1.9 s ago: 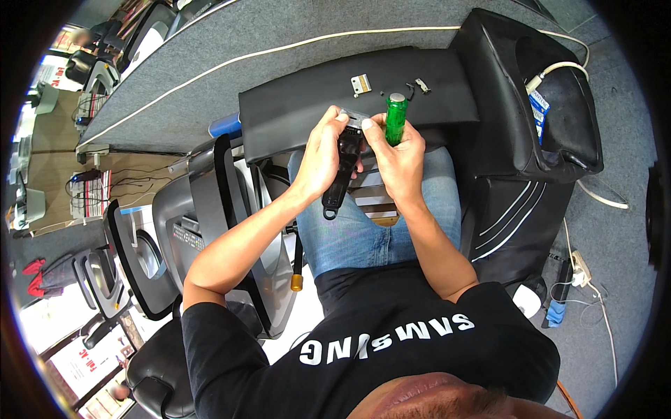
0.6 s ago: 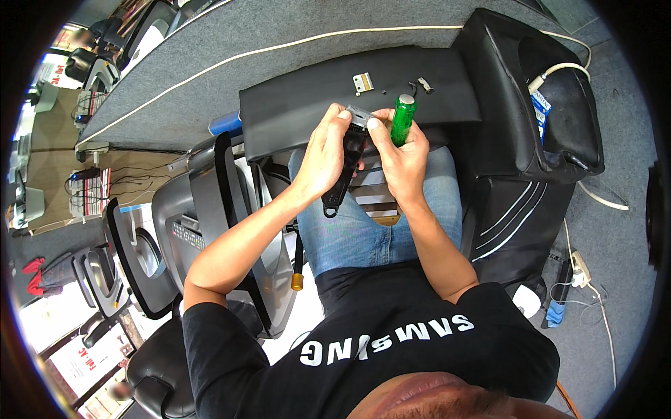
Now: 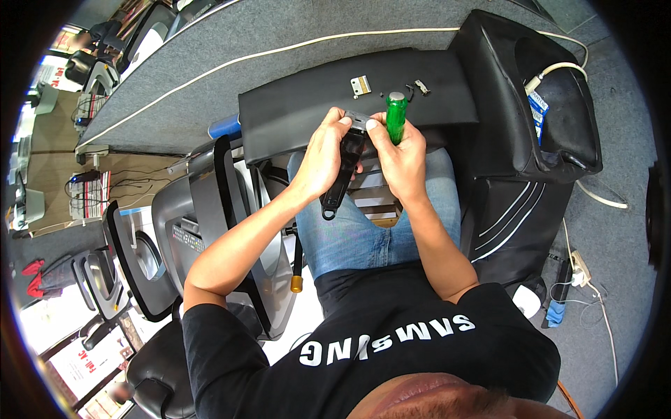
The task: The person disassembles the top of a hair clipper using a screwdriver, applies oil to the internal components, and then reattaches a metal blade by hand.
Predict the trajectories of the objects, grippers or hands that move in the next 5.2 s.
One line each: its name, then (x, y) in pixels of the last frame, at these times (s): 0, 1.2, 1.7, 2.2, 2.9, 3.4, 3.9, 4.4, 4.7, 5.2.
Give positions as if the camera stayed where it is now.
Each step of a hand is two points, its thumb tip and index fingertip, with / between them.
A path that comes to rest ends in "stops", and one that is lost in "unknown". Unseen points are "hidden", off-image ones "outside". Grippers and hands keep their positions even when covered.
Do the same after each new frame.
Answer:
green-handled screwdriver: (395, 118) (403, 132) (402, 126) (402, 132) (408, 133) (398, 122) (403, 124) (407, 132) (408, 134) (410, 136)
left hand: (342, 119)/(353, 128) (343, 128)/(357, 127) (348, 131)/(357, 132) (350, 131)/(357, 129) (354, 132)/(359, 130) (344, 123)/(355, 133) (340, 118)/(358, 132) (340, 120)/(359, 135) (343, 124)/(358, 133) (351, 126)/(358, 131)

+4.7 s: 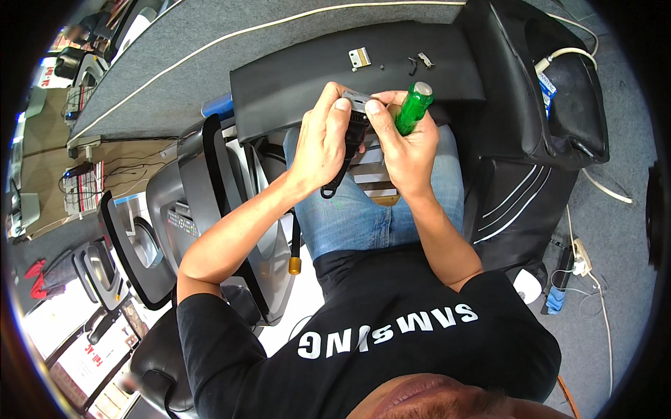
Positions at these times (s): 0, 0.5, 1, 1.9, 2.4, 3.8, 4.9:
left hand: (341, 97)/(357, 108) (349, 99)/(358, 106) (360, 106)/(359, 106) (353, 110)/(357, 106) stops

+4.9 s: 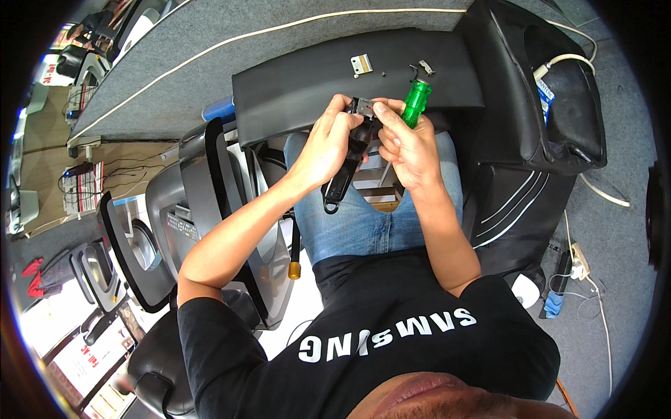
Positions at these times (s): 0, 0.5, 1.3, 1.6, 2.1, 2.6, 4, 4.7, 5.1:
green-handled screwdriver: (415, 106) (435, 107) (424, 77) (424, 86) (403, 119) (402, 127) (404, 136) stops
grey metal clipper blade: (367, 107) (391, 89) (399, 81) stops
small white plastic clipper part: hidden (365, 109) (358, 102) (358, 102) (365, 110) (366, 115) (365, 120) stops
left hand: (353, 115)/(357, 119) (351, 110)/(361, 117) (345, 102)/(361, 112) (346, 103)/(358, 111) (351, 114)/(359, 114) stops
right hand: (380, 106)/(372, 105) (407, 94)/(396, 91) (409, 78)/(413, 78) (402, 85)/(400, 81) (374, 118)/(376, 103) (374, 124)/(378, 110) (372, 130)/(376, 117) stops

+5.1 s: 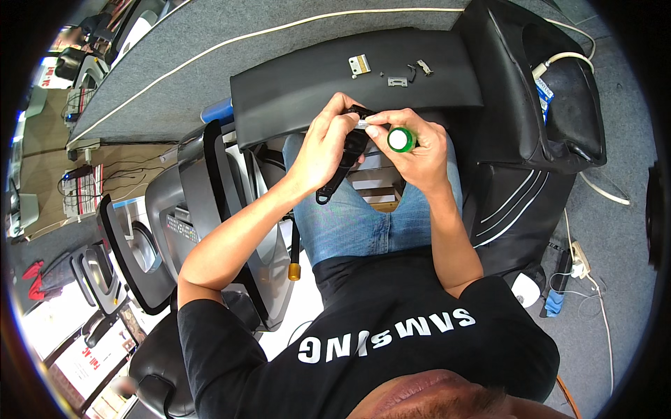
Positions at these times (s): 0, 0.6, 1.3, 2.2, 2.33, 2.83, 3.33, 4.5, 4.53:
black hair clipper: (349, 155) (350, 154) (350, 153) (356, 147) (359, 143) (358, 115) (353, 155) stops
green-handled screwdriver: (402, 139) (398, 137) (399, 139) (403, 133) (405, 130) (412, 129) (412, 130) (403, 117) (403, 117)
left hand: (348, 116)/(362, 120) (348, 116)/(362, 119) (348, 115)/(361, 123) (353, 123)/(359, 113) (355, 125)/(359, 110) (361, 125)/(354, 102) (347, 115)/(363, 114) (351, 114)/(367, 121) (352, 114)/(366, 121)
right hand: (369, 133)/(374, 119) (367, 133)/(374, 119) (368, 135)/(373, 122) (370, 129)/(377, 116) (372, 125)/(381, 113) (376, 123)/(383, 112) stops

